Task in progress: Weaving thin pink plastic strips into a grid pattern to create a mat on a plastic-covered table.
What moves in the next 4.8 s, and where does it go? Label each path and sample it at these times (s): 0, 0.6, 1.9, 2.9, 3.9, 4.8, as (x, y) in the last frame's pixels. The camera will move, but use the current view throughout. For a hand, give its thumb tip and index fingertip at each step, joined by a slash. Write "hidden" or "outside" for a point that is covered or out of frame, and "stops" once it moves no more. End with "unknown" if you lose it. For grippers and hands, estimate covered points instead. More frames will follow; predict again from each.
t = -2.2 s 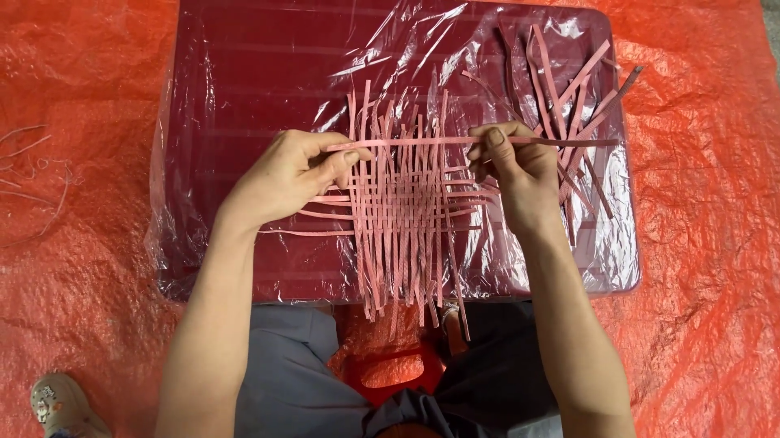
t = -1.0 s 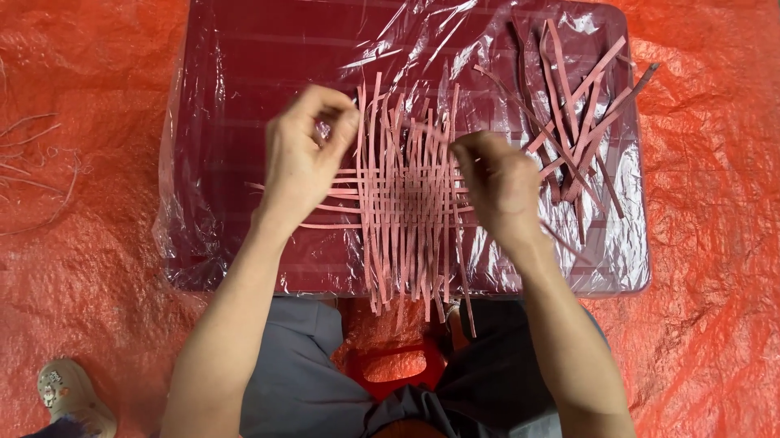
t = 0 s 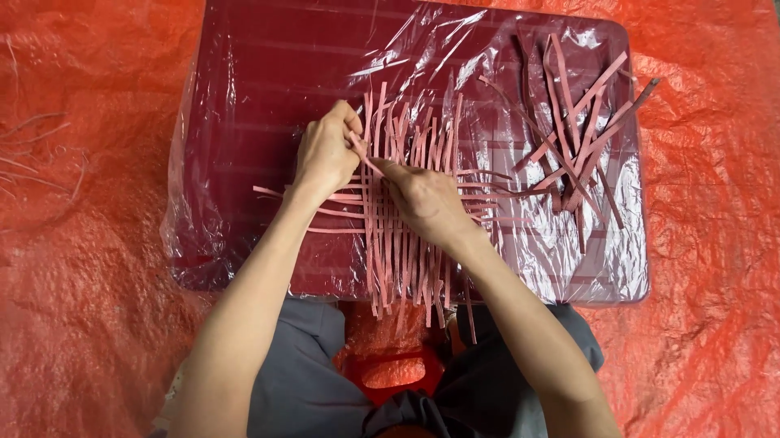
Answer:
thin pink plastic strip: (420, 197) (398, 187) (408, 185) (411, 143) (402, 152) (438, 151)
left hand: (362, 150)/(361, 136) (363, 142)/(364, 139) (362, 134)/(361, 132) (373, 136)/(373, 130) (352, 155)/(361, 152) (348, 168)/(364, 171)
right hand: (396, 178)/(380, 169) (407, 179)/(382, 166) (387, 168)/(388, 150) (409, 150)/(406, 147) (397, 157)/(394, 155) (397, 229)/(370, 199)

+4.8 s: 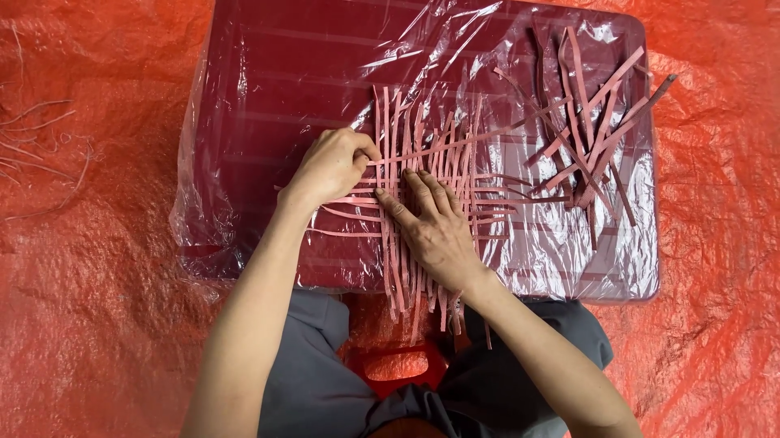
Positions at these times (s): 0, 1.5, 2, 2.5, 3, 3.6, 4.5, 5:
thin pink plastic strip: (451, 145) (450, 154) (447, 157) (440, 159) (435, 167) (438, 163) (437, 160) (434, 168)
left hand: (360, 160)/(376, 163) (370, 174)/(374, 165) (357, 166)/(373, 163) (343, 142)/(364, 139) (373, 190)/(394, 171) (379, 191)/(399, 173) (371, 175)/(382, 164) (414, 208)/(418, 181)
right hand: (408, 222)/(382, 192) (409, 221)/(384, 191) (409, 222)/(385, 190) (409, 221)/(386, 190) (410, 221)/(390, 198) (405, 220)/(387, 196) (405, 220)/(400, 186) (451, 184)/(441, 174)

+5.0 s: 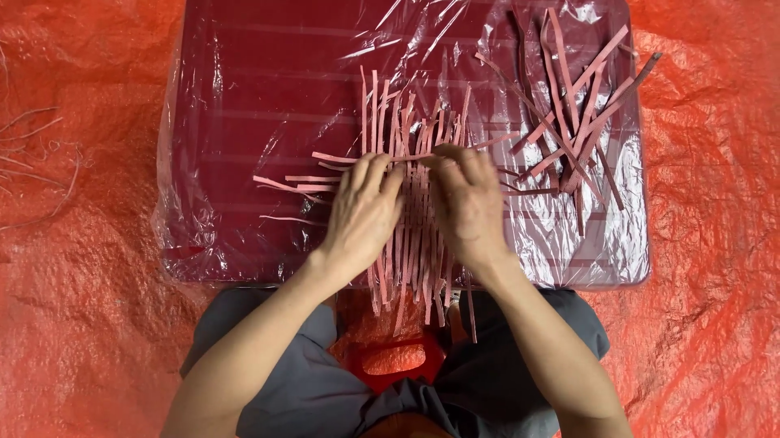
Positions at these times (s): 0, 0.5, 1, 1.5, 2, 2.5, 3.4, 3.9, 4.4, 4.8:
left hand: (397, 199)/(400, 173) (439, 233)/(422, 185) (438, 234)/(425, 179) stops
right hand: (431, 174)/(420, 164) (452, 166)/(445, 146) (444, 159)/(441, 154) (427, 139)/(420, 127) (418, 144)/(419, 155) (409, 135)/(414, 145) (408, 133)/(405, 135) (406, 115)/(412, 128) (399, 113)/(408, 124) (394, 112)/(401, 124)

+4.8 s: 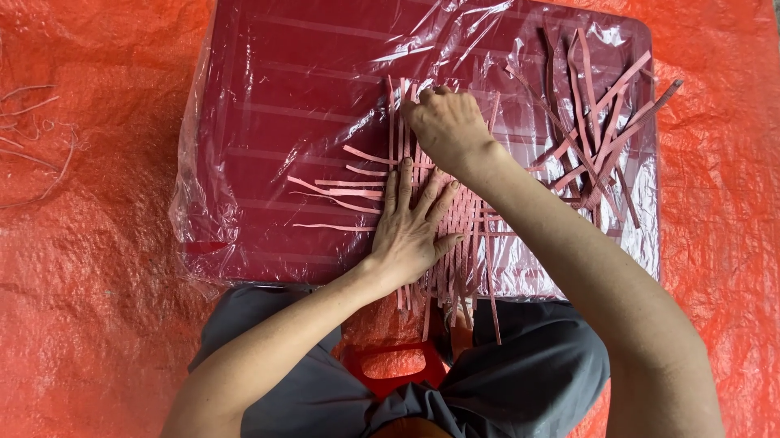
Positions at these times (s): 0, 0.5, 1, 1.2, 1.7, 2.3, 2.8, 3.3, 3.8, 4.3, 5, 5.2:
thin pink plastic strip: (441, 168) (443, 169) (443, 168) (443, 168) (444, 168) (444, 170) (443, 169) (444, 167) (446, 166) (442, 155) stops
right hand: (426, 118)/(430, 129) (425, 118)/(440, 141) (437, 135)/(436, 141) (441, 131)/(451, 151) (447, 117)/(444, 106) (437, 117)/(444, 120) (449, 121)/(431, 107) (451, 142)/(421, 124) (461, 160)/(457, 151) (455, 158)/(452, 154) (447, 153)/(444, 145) (440, 140)/(446, 157)

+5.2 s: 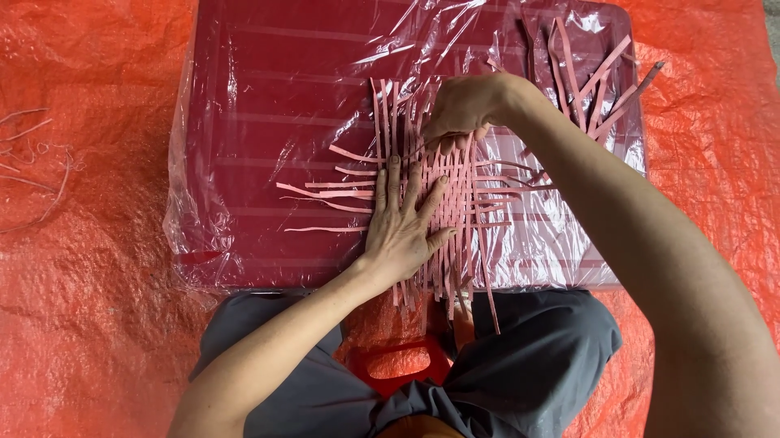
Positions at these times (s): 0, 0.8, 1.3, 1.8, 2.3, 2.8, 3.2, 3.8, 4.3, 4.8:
right hand: (423, 138)/(431, 154) (446, 152)/(439, 154) (442, 165)/(444, 163) (466, 157)/(468, 157) (470, 138)/(463, 142) (454, 148)/(452, 154) (464, 161)/(459, 142) (447, 153)/(449, 112) (445, 134)/(446, 132) (446, 133)/(445, 124)

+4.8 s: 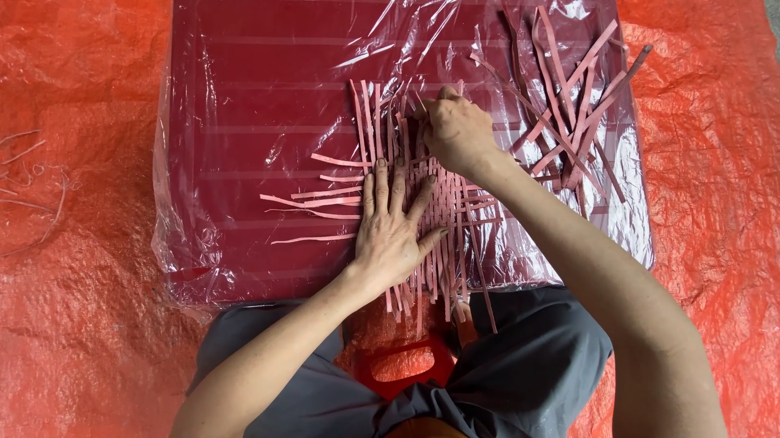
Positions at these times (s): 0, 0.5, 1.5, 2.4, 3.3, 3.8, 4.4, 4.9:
right hand: (432, 132)/(431, 122) (426, 129)/(439, 97) (444, 178)/(451, 154) (457, 149)/(458, 141) (451, 162)/(456, 133) (438, 202)/(493, 153) (462, 175)/(447, 150) (470, 162)/(461, 154)

